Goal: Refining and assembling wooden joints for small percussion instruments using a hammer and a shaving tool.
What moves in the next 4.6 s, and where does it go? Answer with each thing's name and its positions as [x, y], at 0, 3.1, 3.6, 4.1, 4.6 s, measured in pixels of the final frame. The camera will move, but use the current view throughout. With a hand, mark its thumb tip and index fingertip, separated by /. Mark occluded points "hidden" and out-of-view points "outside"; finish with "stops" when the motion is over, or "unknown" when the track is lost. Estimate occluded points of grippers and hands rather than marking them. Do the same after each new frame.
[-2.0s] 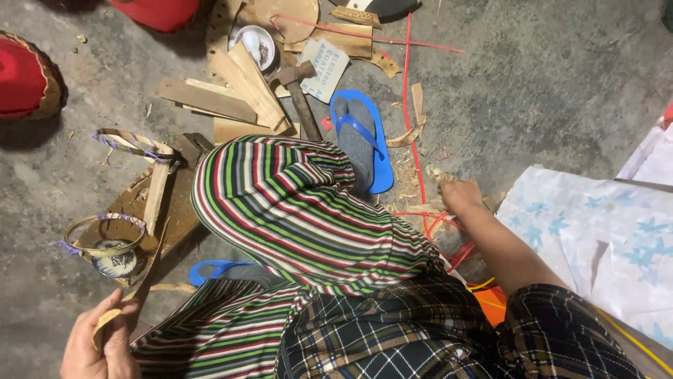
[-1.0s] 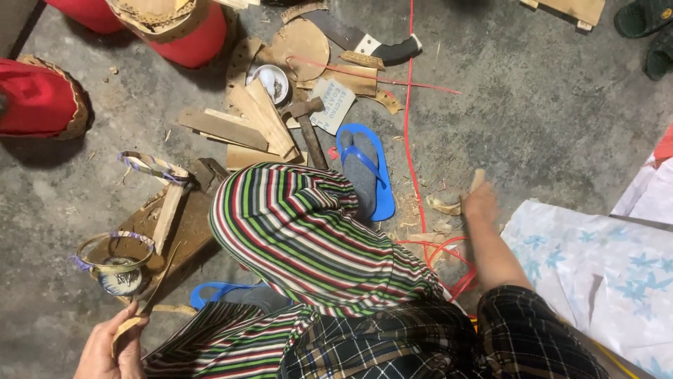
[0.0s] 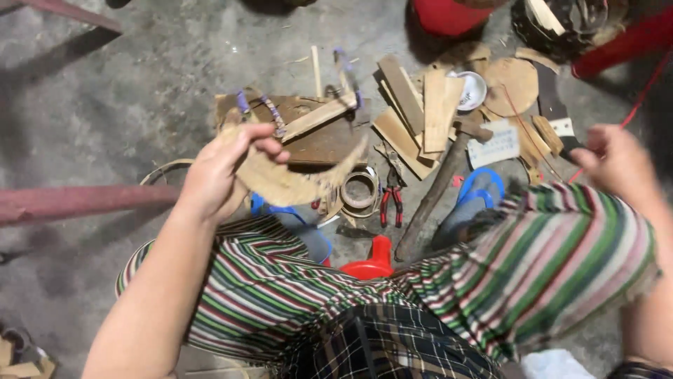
wooden slat frame with two purple-wrapped hoops: [316, 117] [316, 117] [316, 117] [316, 117] [299, 132]
pale wooden slat: [434, 111] [434, 111] [434, 111] [421, 105] [406, 86]
left hand: [243, 134]/[265, 130] outside/[275, 377] [264, 215]/[268, 173] [251, 190]/[244, 157] [255, 137]/[245, 128]
right hand: [577, 160]/[594, 133] [661, 17]/[648, 14] [443, 137]/[454, 144] [418, 134]/[446, 128] [420, 124]/[424, 103]

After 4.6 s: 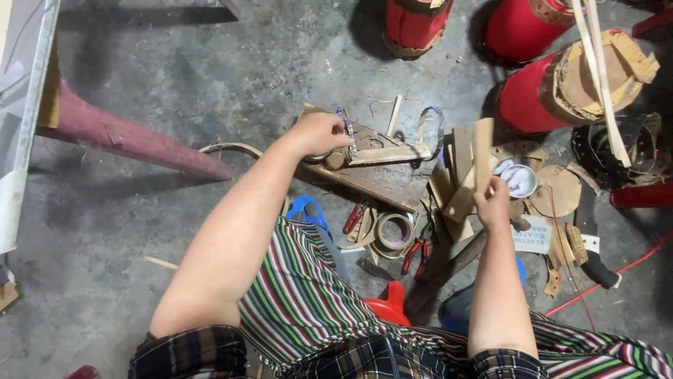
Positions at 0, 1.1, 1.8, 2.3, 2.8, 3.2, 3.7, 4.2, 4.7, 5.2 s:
wooden slat frame with two purple-wrapped hoops: [385, 155] [395, 151] [407, 154] [408, 151] [406, 153] [404, 150] stops
pale wooden slat: [483, 158] [397, 174] [405, 172] [404, 172] [400, 174] [399, 173] [394, 173] [396, 166] stops
left hand: [352, 143]/[340, 131] [354, 151]/[351, 144] [366, 192]/[356, 184] [365, 188]/[359, 179] [359, 182]/[347, 156] [363, 187]/[356, 175] [373, 190]/[353, 179] [365, 162]/[358, 161] stops
right hand: [478, 195]/[487, 178] [443, 162]/[448, 138] [466, 172]/[464, 167] [447, 167]/[445, 172] [444, 174]/[444, 177] [455, 159]/[467, 148] [435, 171]/[440, 170] [433, 188]/[432, 183] [435, 182]/[434, 179] [429, 185]/[434, 182]

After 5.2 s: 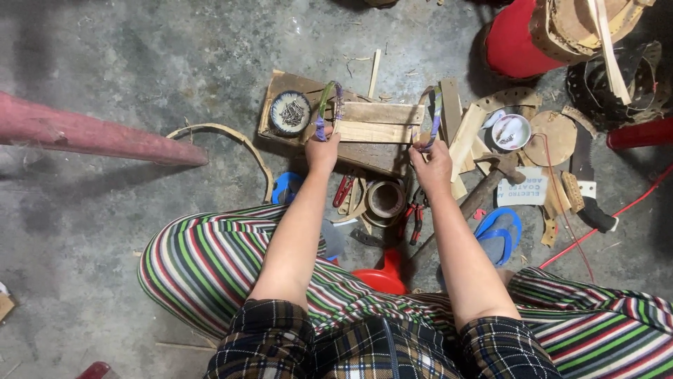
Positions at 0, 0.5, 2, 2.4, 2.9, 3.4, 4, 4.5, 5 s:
left hand: [341, 136]/[334, 130] [339, 136]/[332, 130] [406, 173]/[403, 160] [407, 164]/[402, 159] [406, 152]/[405, 149] [401, 142]/[400, 142] [390, 145]/[387, 145] [393, 153]/[391, 149] [377, 131]/[375, 136]
right hand: [411, 150]/[416, 146] [409, 152]/[412, 142] [407, 169]/[401, 148] [407, 165]/[410, 146] [408, 164]/[422, 138] [409, 155]/[421, 137] [412, 129]/[412, 125] [405, 134]/[408, 129] [394, 141]/[399, 135]

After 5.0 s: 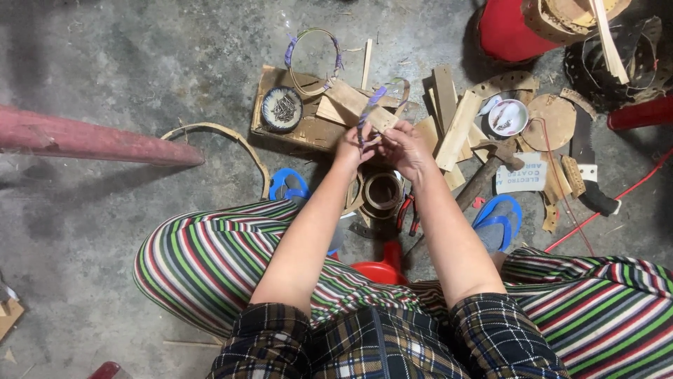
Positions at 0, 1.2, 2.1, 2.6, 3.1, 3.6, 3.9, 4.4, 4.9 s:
wooden slat frame with two purple-wrapped hoops: [359, 104] [366, 97] [361, 87] [374, 91] [382, 93] [385, 95] [383, 95] [372, 83] [385, 93]
left hand: [369, 122]/[368, 127] [367, 105]/[365, 113] [374, 101]/[368, 98] [375, 107]/[374, 107] [377, 98]/[381, 105] [377, 95]/[383, 105] [377, 95]/[383, 103] [381, 94]/[375, 89] [381, 129]/[380, 110]
right hand: [385, 131]/[391, 125] [384, 119]/[386, 116] [400, 108]/[398, 107] [404, 99]/[404, 107] [407, 92]/[407, 101] [408, 90]/[408, 99] [407, 90]/[408, 100] [406, 91]/[407, 101] [452, 94]/[455, 79]

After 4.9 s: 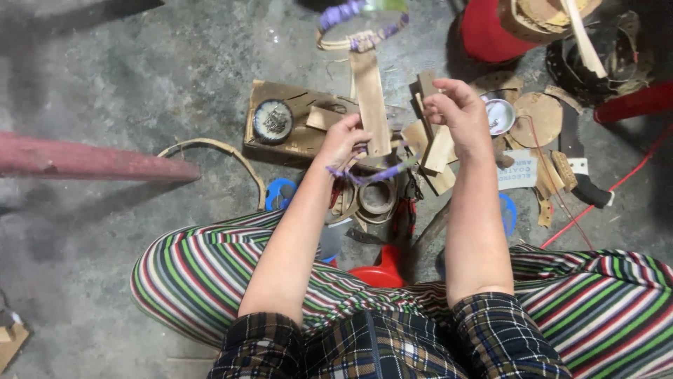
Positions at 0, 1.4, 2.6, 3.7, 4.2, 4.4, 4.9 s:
wooden slat frame with two purple-wrapped hoops: [370, 100] [326, 87] [331, 98] [324, 96] [325, 98] [328, 99] [337, 101]
wooden-handled claw hammer: [444, 226] [444, 226] [444, 226] [444, 226] [456, 203] stops
left hand: [369, 136]/[367, 117] [348, 107]/[339, 95] [353, 96]/[362, 90] [347, 94]/[351, 83] [347, 93]/[351, 87] [354, 95]/[355, 94] [371, 102]/[368, 91]
right hand: [434, 97]/[436, 82] [387, 101]/[386, 99] [393, 98]/[388, 97] [462, 166]/[482, 163] [452, 187]/[481, 188] stops

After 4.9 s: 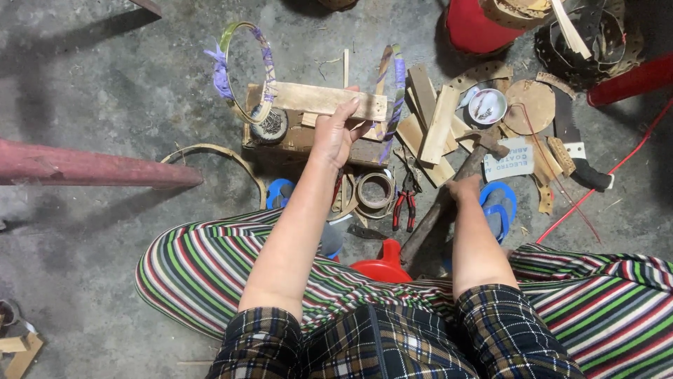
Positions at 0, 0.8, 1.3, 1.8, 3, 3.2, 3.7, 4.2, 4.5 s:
wooden slat frame with two purple-wrapped hoops: [326, 101] [309, 94] [313, 84] [343, 95] [354, 120] stops
wooden-handled claw hammer: [449, 196] [441, 178] [430, 157] [439, 185] [431, 178] stops
left hand: [359, 100]/[356, 89] [340, 84]/[335, 78] [334, 77]/[338, 66] [356, 107]/[366, 85] [368, 131]/[353, 122] [366, 136]/[357, 131] [367, 137]/[357, 131] [366, 136]/[356, 128] [366, 134]/[358, 125]
right hand: [449, 181]/[475, 178] [447, 154]/[455, 150] [426, 130]/[443, 118] [435, 165]/[449, 156] [390, 134]/[389, 131] [400, 127]/[397, 126] [399, 127]/[396, 126] stops

